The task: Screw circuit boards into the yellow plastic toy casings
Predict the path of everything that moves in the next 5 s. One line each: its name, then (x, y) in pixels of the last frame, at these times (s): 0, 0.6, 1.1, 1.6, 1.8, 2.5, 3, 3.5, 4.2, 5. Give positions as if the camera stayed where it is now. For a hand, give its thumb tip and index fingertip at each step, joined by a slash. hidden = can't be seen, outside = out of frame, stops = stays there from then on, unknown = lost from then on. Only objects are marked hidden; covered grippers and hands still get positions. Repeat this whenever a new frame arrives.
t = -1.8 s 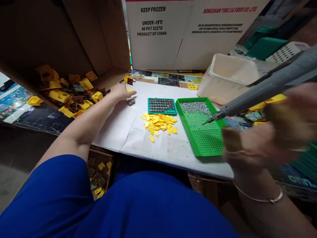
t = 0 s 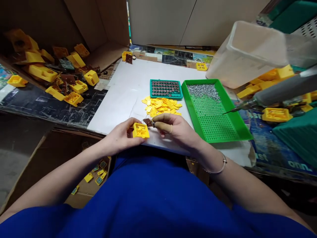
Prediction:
yellow plastic toy casing: (141, 131) (153, 124) (152, 125) (151, 120) (153, 121) (150, 120) (156, 123) (155, 121) (152, 121) (155, 124)
small wired circuit board: (148, 122) (161, 118) (157, 118) (158, 111) (161, 113) (157, 116) (161, 116) (159, 115) (158, 118) (160, 114)
left hand: (148, 139)/(143, 128) (164, 131)/(156, 120) (162, 127)/(154, 119) (158, 128)/(154, 115) (159, 129)/(156, 114) (153, 124)/(150, 113) (161, 130)/(159, 117) (167, 130)/(159, 116) (166, 128)/(156, 116) (166, 127)/(159, 118)
right hand: (152, 126)/(149, 124) (161, 129)/(157, 129) (163, 128)/(156, 119) (156, 125)/(154, 120) (157, 125)/(157, 125) (165, 128)/(164, 127) (161, 127)/(157, 126) (160, 124)/(158, 129) (159, 117)/(160, 112) (167, 117)/(160, 113)

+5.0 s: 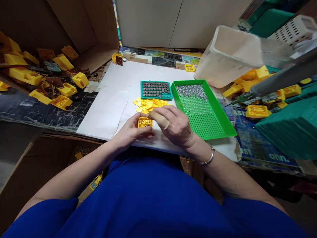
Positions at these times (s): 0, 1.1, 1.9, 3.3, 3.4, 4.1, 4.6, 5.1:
gray electric screwdriver: (283, 77) (283, 77) (283, 77) (306, 48) (307, 47) outside hidden (305, 77)
yellow plastic toy casing: (145, 125) (146, 126) (157, 128) (174, 128) stops
small wired circuit board: (150, 116) (147, 126) (157, 128) (174, 128) stops
left hand: (156, 128)/(149, 119) (146, 126)/(153, 118) (159, 128)/(162, 121) (177, 129)/(178, 122) (176, 129)/(177, 122) (176, 128)/(178, 122) stops
right hand: (156, 118)/(149, 115) (150, 125)/(143, 120) outside/(308, 48) (220, 74)/(212, 85) (220, 75)/(213, 86) (235, 68)/(227, 78) (241, 88)/(223, 97) (233, 89)/(217, 99)

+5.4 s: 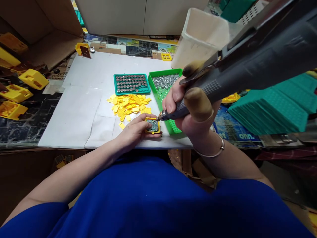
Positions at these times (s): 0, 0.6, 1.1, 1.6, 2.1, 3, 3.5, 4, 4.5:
gray electric screwdriver: (245, 66) hidden (265, 23) stops
yellow plastic toy casing: (153, 126) (153, 126) (133, 130) (124, 132) (119, 129) (122, 127) (114, 122) (113, 126) (91, 132)
left hand: (153, 127)/(156, 119) (154, 127)/(156, 119) (138, 127)/(134, 125) (119, 129)/(128, 124) (122, 138)/(119, 120) (122, 123)/(121, 118) (121, 128)/(113, 113) (116, 128)/(114, 118) (93, 128)/(93, 122)
right hand: (189, 89)/(179, 97) (200, 66)/(185, 76) (143, 98)/(140, 99) (138, 87)/(137, 87) (132, 89)/(129, 93) (128, 98)/(127, 101) (115, 114)/(116, 115) (111, 125)/(119, 117) (124, 127)/(128, 128)

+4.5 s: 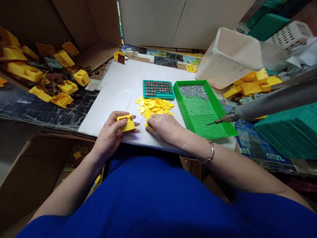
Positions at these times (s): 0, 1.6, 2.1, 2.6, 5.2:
gray electric screwdriver: (280, 104) (280, 104) (314, 50) (283, 58) hidden
yellow plastic toy casing: (126, 124) (168, 130) (179, 127) (179, 126) hidden
flat yellow battery cover: (147, 124) (169, 127) (179, 123) (180, 122) hidden
left hand: (129, 120)/(128, 116) (175, 131)/(173, 125) (192, 124)/(184, 123) (191, 123)/(183, 122) (126, 124)/(120, 110)
right hand: (148, 126)/(151, 127) (173, 126)/(174, 116) (265, 65)/(245, 77) (231, 70)/(215, 79) (175, 103)/(167, 95)

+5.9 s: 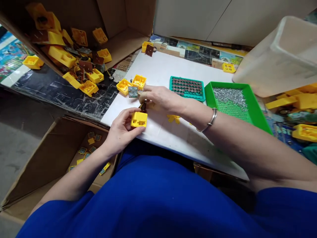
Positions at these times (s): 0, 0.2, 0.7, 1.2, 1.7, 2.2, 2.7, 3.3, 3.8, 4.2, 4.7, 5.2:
yellow plastic toy casing: (139, 120) (141, 121) (148, 126) (138, 119) (147, 119) (154, 135) (154, 131) (176, 133) (176, 128) (183, 143) (185, 131) (187, 130)
small wired circuit board: (143, 107) (147, 110) (149, 113) (148, 113) (154, 111) (159, 122) (163, 117) (184, 124) (189, 116) (188, 126) (190, 139) (188, 140)
left hand: (147, 129)/(141, 112) (147, 129)/(143, 112) (149, 135)/(147, 113) (139, 127)/(138, 106) (144, 133)/(159, 128) (148, 135)/(150, 138) (156, 142)/(157, 123) (182, 147)/(179, 127) (190, 136)/(178, 120) (187, 144)/(187, 129) (193, 137)/(186, 123) (194, 135)/(191, 125)
right hand: (147, 104)/(140, 105) (153, 107)/(144, 105) (157, 115)/(152, 115) (160, 110)/(153, 107) (167, 120)/(168, 116) (175, 133)/(175, 132) (182, 132)/(180, 136) (182, 140)/(179, 139) (197, 133)/(186, 131) (191, 134)/(188, 125) (193, 144)/(191, 140) (193, 143)/(189, 140)

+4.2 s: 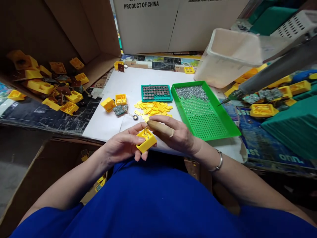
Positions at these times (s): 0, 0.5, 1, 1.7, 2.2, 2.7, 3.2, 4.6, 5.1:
gray electric screwdriver: (275, 71) (275, 71) (275, 71) (275, 71) (275, 71) (299, 48) (282, 51) (301, 77) (290, 59)
yellow plastic toy casing: (146, 140) (150, 130) (150, 130) (152, 131) (160, 130) (177, 129) (177, 129) (176, 129) (148, 131)
small wired circuit board: (150, 126) (152, 136) (152, 138) (152, 129) (160, 130) (177, 129) (177, 129) (176, 129) hidden
left hand: (146, 141)/(151, 128) (154, 134)/(151, 124) (155, 132)/(154, 124) (154, 131)/(159, 124) (162, 129)/(163, 123) (179, 128)/(179, 123) (178, 128)/(179, 123) (179, 129)/(178, 123) (153, 125)/(153, 127)
right hand: (156, 132)/(147, 125) (157, 140)/(152, 137) (156, 139)/(152, 138) (150, 131)/(154, 130) unknown

